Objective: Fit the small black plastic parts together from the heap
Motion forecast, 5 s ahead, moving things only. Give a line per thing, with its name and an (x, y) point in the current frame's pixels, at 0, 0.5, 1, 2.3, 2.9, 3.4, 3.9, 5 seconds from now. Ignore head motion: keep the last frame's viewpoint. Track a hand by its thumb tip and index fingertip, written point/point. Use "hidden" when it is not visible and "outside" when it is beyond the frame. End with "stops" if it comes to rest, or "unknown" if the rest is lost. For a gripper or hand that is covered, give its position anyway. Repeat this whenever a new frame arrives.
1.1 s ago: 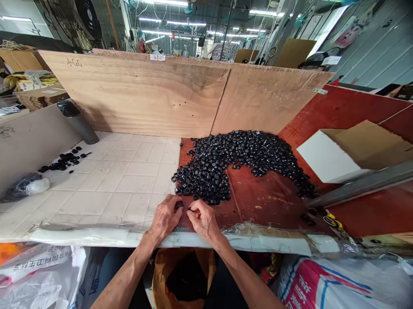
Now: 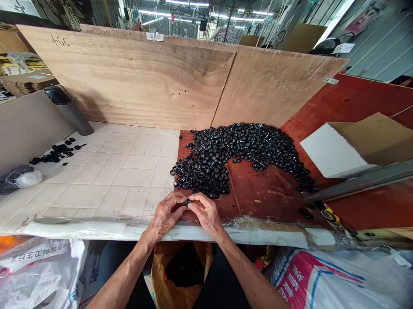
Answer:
small black plastic part: (187, 203) (187, 203) (187, 203) (186, 203) (184, 202) (185, 212) (187, 226) hidden
left hand: (185, 206)/(188, 202) (185, 206)/(187, 202) (185, 206)/(186, 201) (185, 206)/(185, 201) (185, 206)/(184, 201) (185, 219)/(183, 212) (188, 233)/(185, 226) (188, 197)/(190, 191)
right hand: (191, 204)/(188, 202) (191, 204)/(188, 202) (190, 205)/(190, 198) (191, 201)/(189, 208) (190, 202)/(189, 204) (187, 215)/(187, 217) (190, 227)/(188, 230) (213, 197)/(210, 196)

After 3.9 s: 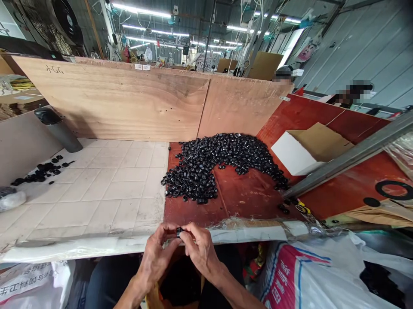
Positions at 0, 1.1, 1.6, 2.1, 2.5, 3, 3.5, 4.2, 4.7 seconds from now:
small black plastic part: hidden hidden hidden (199, 210) (195, 208) (190, 208) hidden hidden hidden
left hand: (179, 239)/(177, 232) (179, 205)/(181, 199) (188, 210)/(190, 209) (183, 214)/(182, 204) (186, 209)/(185, 205) (187, 210)/(186, 205) (190, 213)/(187, 209) stops
right hand: (182, 233)/(180, 236) (202, 203)/(200, 203) (205, 205)/(202, 201) (197, 211)/(195, 209) (195, 212)/(191, 205) (191, 213)/(188, 207) (190, 212)/(190, 204) (191, 211)/(193, 217) (191, 214)/(190, 210)

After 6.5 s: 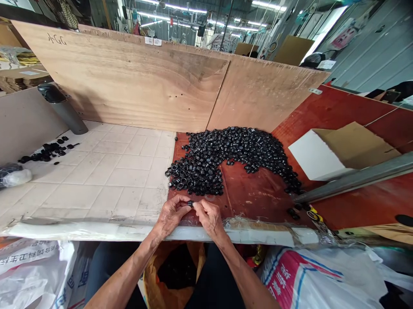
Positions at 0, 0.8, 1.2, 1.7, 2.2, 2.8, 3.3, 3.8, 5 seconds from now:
small black plastic part: (190, 203) (192, 204) (190, 216) hidden hidden hidden hidden hidden hidden
small black plastic part: hidden hidden hidden hidden hidden (168, 198) (173, 200) (175, 202) (178, 203)
left hand: (192, 207)/(190, 203) (193, 209)/(191, 205) (185, 219)/(193, 213) (176, 269)/(191, 266) (168, 184)/(169, 180) (171, 201)/(172, 193) (174, 204)/(172, 195) (175, 207)/(169, 208) (176, 208)/(177, 201)
right hand: (195, 205)/(193, 208) (196, 208)/(194, 205) (191, 208)/(194, 220) (185, 249)/(187, 258) (190, 196)/(186, 191) (190, 200)/(188, 198) (182, 204)/(184, 199) (178, 208)/(180, 202) (181, 205)/(182, 198)

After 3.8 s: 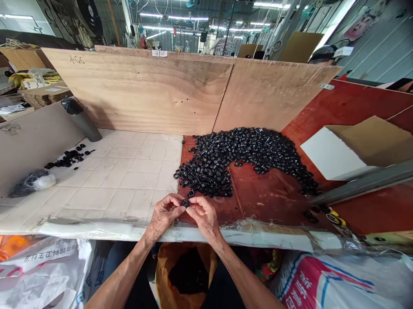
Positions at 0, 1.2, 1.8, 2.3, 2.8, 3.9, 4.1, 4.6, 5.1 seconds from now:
left hand: (184, 208)/(179, 209) (186, 209)/(186, 202) (187, 211)/(188, 206) (186, 209)/(187, 203) (186, 209)/(187, 204) (185, 206)/(185, 201) (184, 207)/(186, 204) stops
right hand: (188, 209)/(189, 203) (190, 206)/(191, 199) (193, 205)/(192, 217) (191, 209)/(192, 220) (190, 210)/(191, 214) (209, 198)/(210, 194) (208, 200)/(206, 197) (192, 208)/(189, 199) (192, 205)/(190, 198)

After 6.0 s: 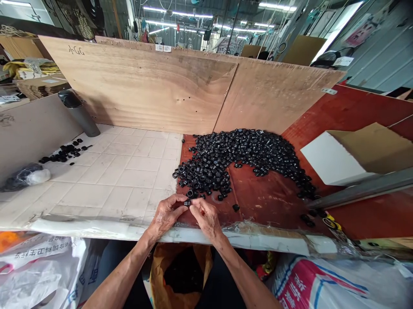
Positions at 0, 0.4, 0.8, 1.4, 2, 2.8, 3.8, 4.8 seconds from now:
small black plastic part: hidden hidden hidden hidden (186, 194) (185, 206) (190, 209) (190, 210)
left hand: (186, 207)/(187, 201) (188, 207)/(188, 202) (188, 208)/(187, 203) (185, 211)/(189, 207) (189, 196)/(191, 191) (189, 210)/(188, 205) (188, 212)/(187, 206) (190, 213)/(189, 209)
right hand: (192, 205)/(193, 213) (192, 203)/(192, 210) (193, 204)/(191, 205) (191, 208)/(191, 211) (204, 202)/(201, 200) (194, 229)/(193, 223) (194, 212)/(192, 204) (192, 213)/(190, 210)

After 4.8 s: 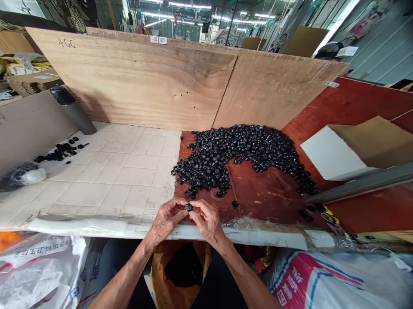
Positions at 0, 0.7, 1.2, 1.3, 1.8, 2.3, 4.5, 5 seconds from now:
left hand: (188, 210)/(187, 206) (186, 209)/(186, 205) (185, 211)/(187, 208) (184, 218)/(187, 215) (184, 197)/(190, 194) (189, 199)/(187, 193) unknown
right hand: (190, 210)/(188, 207) (191, 210)/(192, 213) (189, 211)/(190, 210) (189, 214)/(190, 217) (195, 199)/(192, 196) (192, 198)/(188, 193) unknown

